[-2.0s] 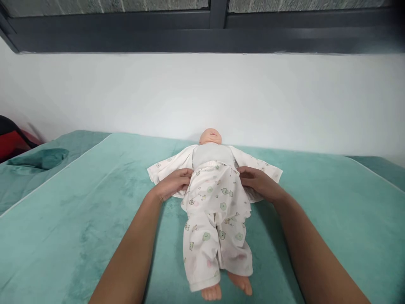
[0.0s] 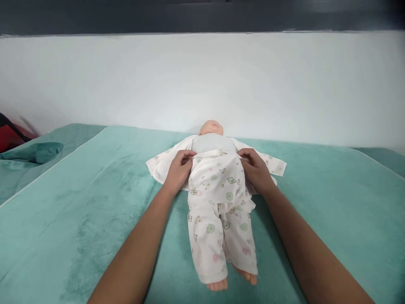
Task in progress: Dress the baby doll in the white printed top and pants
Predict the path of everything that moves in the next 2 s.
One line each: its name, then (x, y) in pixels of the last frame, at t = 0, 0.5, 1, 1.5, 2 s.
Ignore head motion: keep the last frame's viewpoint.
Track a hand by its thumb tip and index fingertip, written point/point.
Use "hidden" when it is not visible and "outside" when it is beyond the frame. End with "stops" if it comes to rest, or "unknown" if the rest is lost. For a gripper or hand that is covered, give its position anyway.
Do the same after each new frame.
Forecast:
left hand: (196, 160)/(196, 156) (200, 149)/(195, 153) (201, 140)/(197, 144) (194, 140)/(192, 144) (193, 148)/(199, 147)
right hand: (239, 160)/(239, 156) (235, 151)/(232, 154) (228, 144)/(230, 148) (221, 136)/(223, 139) (231, 148)/(230, 146)

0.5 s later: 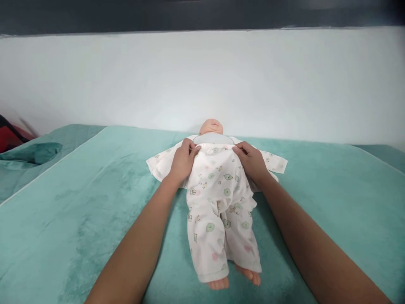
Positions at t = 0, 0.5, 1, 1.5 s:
left hand: (199, 147)/(195, 151) (201, 138)/(197, 142) (194, 138)/(192, 142) (193, 147)/(199, 145)
right hand: (235, 149)/(232, 152) (228, 142)/(230, 147) (221, 134)/(223, 138) (231, 146)/(230, 144)

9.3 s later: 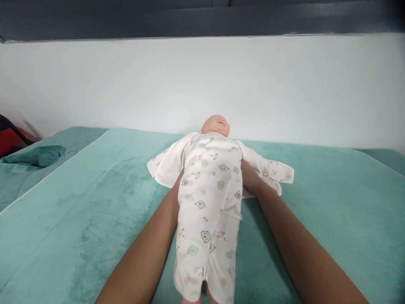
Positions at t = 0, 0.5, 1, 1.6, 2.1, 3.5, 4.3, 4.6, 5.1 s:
white printed baby pants: (209, 211) (213, 212) (215, 202) (216, 218) (222, 233) (215, 252) (215, 222) (216, 223) (214, 220)
right hand: (229, 168)/(225, 170) (227, 168)/(225, 169) (231, 165)/(230, 159) (251, 303)/(247, 281) outside (220, 244)/(218, 236) (196, 144)/(200, 144) (193, 145)/(196, 142) (197, 149)/(204, 150)

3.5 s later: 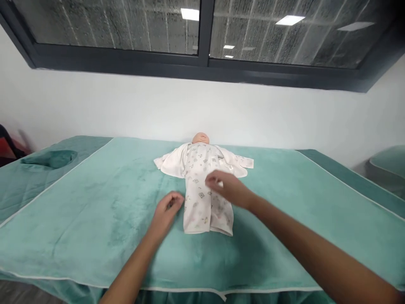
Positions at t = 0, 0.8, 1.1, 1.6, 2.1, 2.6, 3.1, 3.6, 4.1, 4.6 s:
left hand: (183, 199)/(184, 204) (194, 165)/(189, 166) (189, 166)/(189, 171) (177, 169)/(179, 171) (179, 170)/(180, 166) (184, 170)/(185, 167) (191, 205)/(192, 204) (193, 229)/(197, 219) (178, 208)/(178, 209) (185, 178)/(186, 173)
right hand: (208, 183)/(207, 184) (191, 144)/(193, 144) (188, 145)/(190, 144) (191, 147)/(196, 148) (187, 148)/(190, 147) (187, 151)/(188, 147) (211, 224)/(202, 220) (210, 236)/(203, 233) (233, 233)/(230, 233) (224, 179)/(218, 179)

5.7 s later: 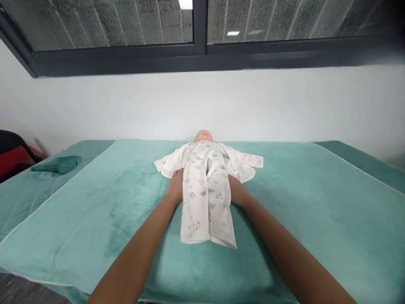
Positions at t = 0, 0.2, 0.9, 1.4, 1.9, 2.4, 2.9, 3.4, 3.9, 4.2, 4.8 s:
white printed baby top: (232, 160) (232, 161) (233, 161) (230, 165) (215, 162) (200, 159) (200, 156) (202, 159) stops
right hand: (215, 185)/(211, 173) (217, 186)/(214, 182) (236, 190)/(231, 195) (246, 171)/(251, 170) (219, 160)/(216, 159) (205, 158)/(208, 164) (212, 154)/(209, 149) (213, 151)/(211, 147) (206, 147)/(208, 147) (201, 143)/(205, 146) (206, 136)/(205, 140)

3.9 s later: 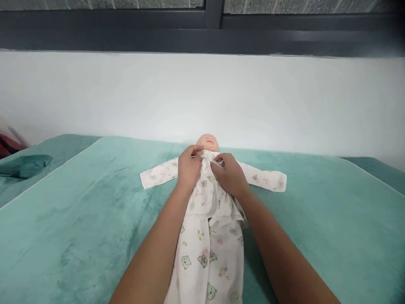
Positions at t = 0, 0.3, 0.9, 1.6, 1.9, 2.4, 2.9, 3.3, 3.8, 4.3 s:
left hand: (200, 155)/(205, 150) (200, 153)/(203, 149) (207, 146)/(208, 149) (207, 146)/(208, 147) (210, 148)/(208, 145) (206, 152)/(206, 144) stops
right hand: (212, 163)/(215, 162) (206, 154)/(211, 159) (214, 147)/(212, 151) (209, 150)/(208, 147) (207, 154)/(206, 148) (205, 155)/(210, 149) (206, 157)/(209, 150) (206, 156)/(209, 150) (209, 153)/(209, 150) (211, 153)/(211, 149)

